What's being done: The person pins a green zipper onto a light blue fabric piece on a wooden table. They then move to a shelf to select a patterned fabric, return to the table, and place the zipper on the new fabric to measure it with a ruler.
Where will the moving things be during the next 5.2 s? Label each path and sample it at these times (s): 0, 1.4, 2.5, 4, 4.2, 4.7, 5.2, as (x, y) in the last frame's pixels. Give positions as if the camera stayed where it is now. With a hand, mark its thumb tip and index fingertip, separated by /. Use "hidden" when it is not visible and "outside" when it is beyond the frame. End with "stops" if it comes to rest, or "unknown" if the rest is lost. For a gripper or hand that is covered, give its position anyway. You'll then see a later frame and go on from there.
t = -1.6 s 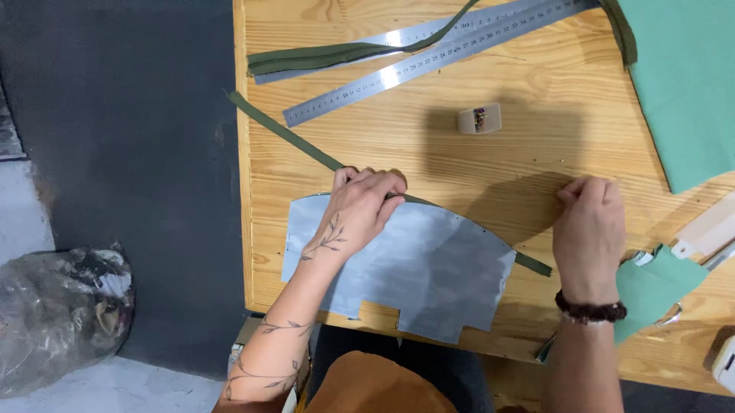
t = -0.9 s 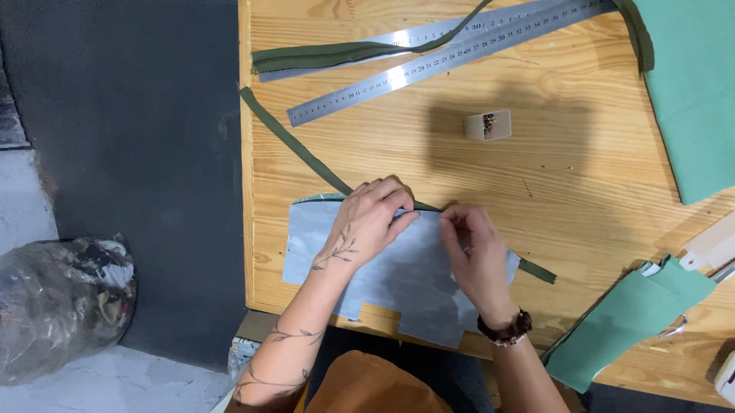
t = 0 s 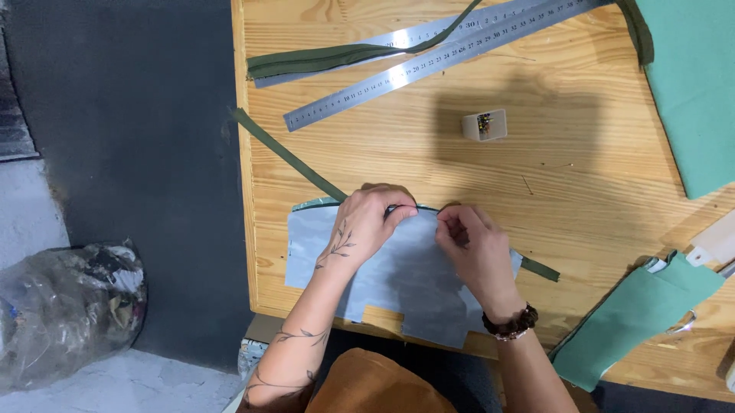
green zipper strip: (328, 189) (335, 190) (337, 186) (336, 187) (336, 186) (340, 182) (321, 173)
left hand: (416, 207)/(416, 209) (416, 208)/(407, 200) (409, 210)/(406, 210) (413, 216)/(412, 214) (410, 213)/(415, 213) (420, 212)/(417, 223) (396, 210)/(401, 203)
right hand: (442, 224)/(442, 223) (442, 222)/(440, 222) (437, 222)/(437, 220) (434, 218)/(434, 223) (434, 219)/(435, 224) (430, 223)/(444, 219) (445, 225)/(464, 228)

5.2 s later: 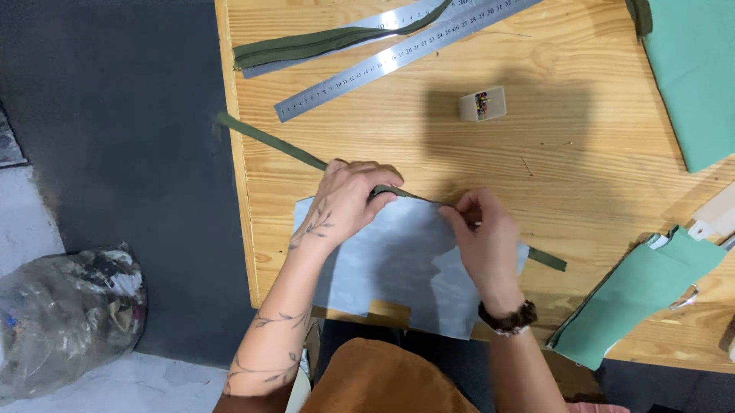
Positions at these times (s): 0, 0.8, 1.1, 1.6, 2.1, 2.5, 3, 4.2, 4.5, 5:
green zipper strip: (315, 163) (300, 179) (298, 183) (295, 191) (295, 192) (295, 194) (297, 196) (298, 199) (304, 206) (308, 193)
left hand: (394, 197)/(398, 190) (362, 186)/(363, 191) (381, 211)/(374, 192) (381, 197)/(384, 192) (382, 196)/(385, 191) (382, 198)/(383, 191) (383, 196)/(384, 188) (386, 196)/(387, 192) (382, 200)/(381, 197) (384, 202)/(383, 204)
right hand: (443, 210)/(463, 212) (524, 173)/(527, 179) (424, 206)/(424, 194) (408, 210)/(409, 207) stops

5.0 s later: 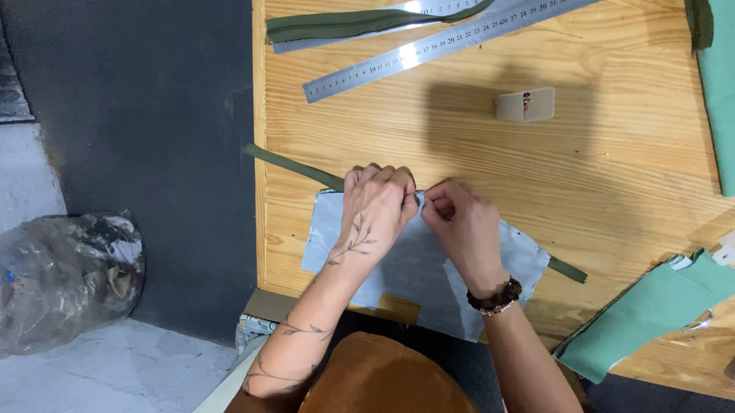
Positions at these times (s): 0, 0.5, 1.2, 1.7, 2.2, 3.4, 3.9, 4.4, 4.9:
light blue fabric piece: (420, 260) (421, 260) (426, 267) (447, 251) (428, 250) (440, 252) stops
green zipper strip: (330, 180) (325, 174) (335, 170) (335, 129) (307, 173) (324, 182) (327, 180) (325, 179) (331, 177)
left hand: (406, 197)/(405, 199) (406, 195)/(412, 190) (416, 199)/(425, 201) (419, 174)/(421, 166) (401, 176)/(396, 175) (417, 178)/(420, 178) (419, 179)/(420, 173) (418, 179)/(419, 175) (424, 184)/(425, 175)
right hand: (429, 204)/(429, 202) (430, 198)/(430, 202) (420, 208)/(442, 199) (599, 157)/(608, 147) (480, 197)/(477, 191) (462, 188)/(461, 184) (471, 187)/(466, 183) (452, 192)/(454, 192) (455, 196)/(455, 196)

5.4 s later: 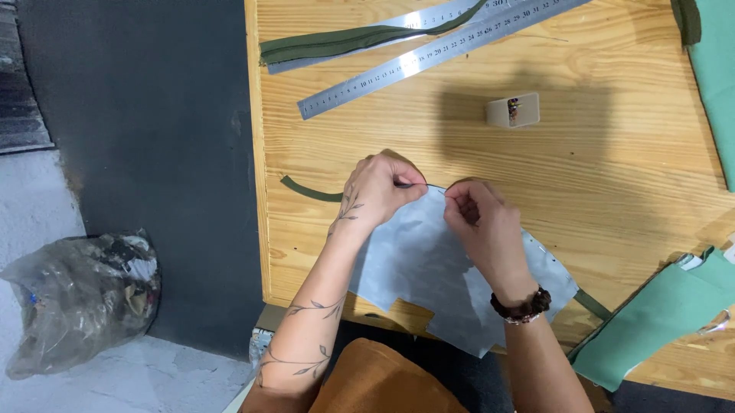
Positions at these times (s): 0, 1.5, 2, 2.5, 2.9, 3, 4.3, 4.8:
green zipper strip: (328, 197) (329, 178) (335, 170) (344, 164) (343, 170) (341, 171) (286, 165) (271, 173)
left hand: (422, 191)/(424, 183) (411, 188)/(416, 186) (411, 185)/(416, 183) (413, 192)/(410, 191) (418, 200)/(419, 200) (416, 200)/(418, 198) (366, 184)/(369, 175) (355, 202)/(348, 201)
right hand: (450, 203)/(450, 202) (445, 202)/(444, 203) (446, 202)/(445, 204) (442, 204)/(441, 201) (435, 198)/(438, 198) (436, 197)/(437, 198) (558, 162)/(577, 147) (582, 166)/(572, 165)

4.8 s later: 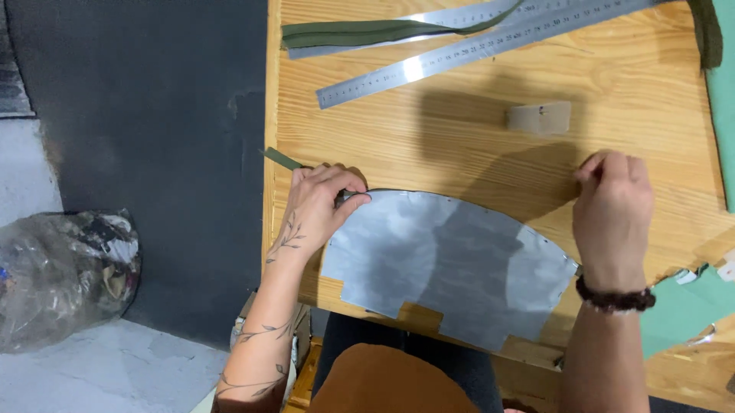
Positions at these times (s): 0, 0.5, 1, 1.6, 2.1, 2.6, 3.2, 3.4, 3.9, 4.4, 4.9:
green zipper strip: (287, 162) (287, 184) (290, 193) (292, 190) (293, 194) (293, 198) (305, 167) (306, 177) (301, 215) (292, 207) (286, 197)
left hand: (371, 198)/(363, 196) (368, 204)/(368, 192) (368, 195)/(372, 192) (368, 196)/(368, 195) (369, 196)/(369, 193) (369, 195)/(367, 194) (375, 195)/(372, 189) (375, 197)/(378, 190) (374, 197)/(376, 198) (376, 201)/(383, 200) (369, 197)/(381, 192)
right hand: (596, 179)/(587, 177) (397, 204)/(394, 198) (398, 203)/(398, 199) (397, 203)/(398, 201) (399, 203)/(398, 201) (398, 203)/(399, 199) (402, 202)/(400, 202) (399, 201)/(401, 203) (400, 200)/(400, 201) (398, 198)/(397, 202) (390, 203)/(403, 191)

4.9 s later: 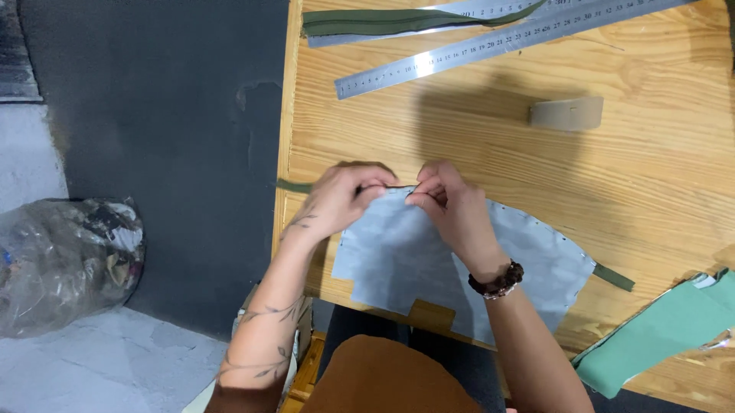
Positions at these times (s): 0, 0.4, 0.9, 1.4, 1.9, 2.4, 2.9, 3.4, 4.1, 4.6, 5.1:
light blue fabric piece: (450, 268) (449, 265) (461, 268) (461, 268) (461, 268) (461, 268) (447, 256) (441, 254) (437, 267) (441, 263) (443, 264)
green zipper strip: (300, 187) (281, 184) (338, 180) (338, 180) (338, 180) (338, 180) (283, 172) (287, 190) (294, 208) (299, 209) (302, 209)
small clear plastic pin box: (566, 114) (566, 114) (566, 114) (548, 170) (524, 167) (508, 157) (508, 150) stops
left hand: (386, 188)/(398, 185) (353, 187)/(362, 184) (423, 187)/(417, 148) (542, 170)/(561, 162) (526, 185)/(549, 150) (514, 167)/(517, 136) (360, 207)/(346, 186) (348, 190)/(340, 192) (349, 196)/(352, 189) (345, 195)/(351, 197) (351, 196)/(354, 195)
right hand: (407, 196)/(421, 184) (407, 195)/(416, 189) (542, 163)/(579, 151) (557, 181)/(555, 163) (560, 174)/(581, 173) (561, 162)/(569, 159) (553, 170)/(554, 163) (491, 212)/(482, 198) (372, 198)/(368, 197) stops

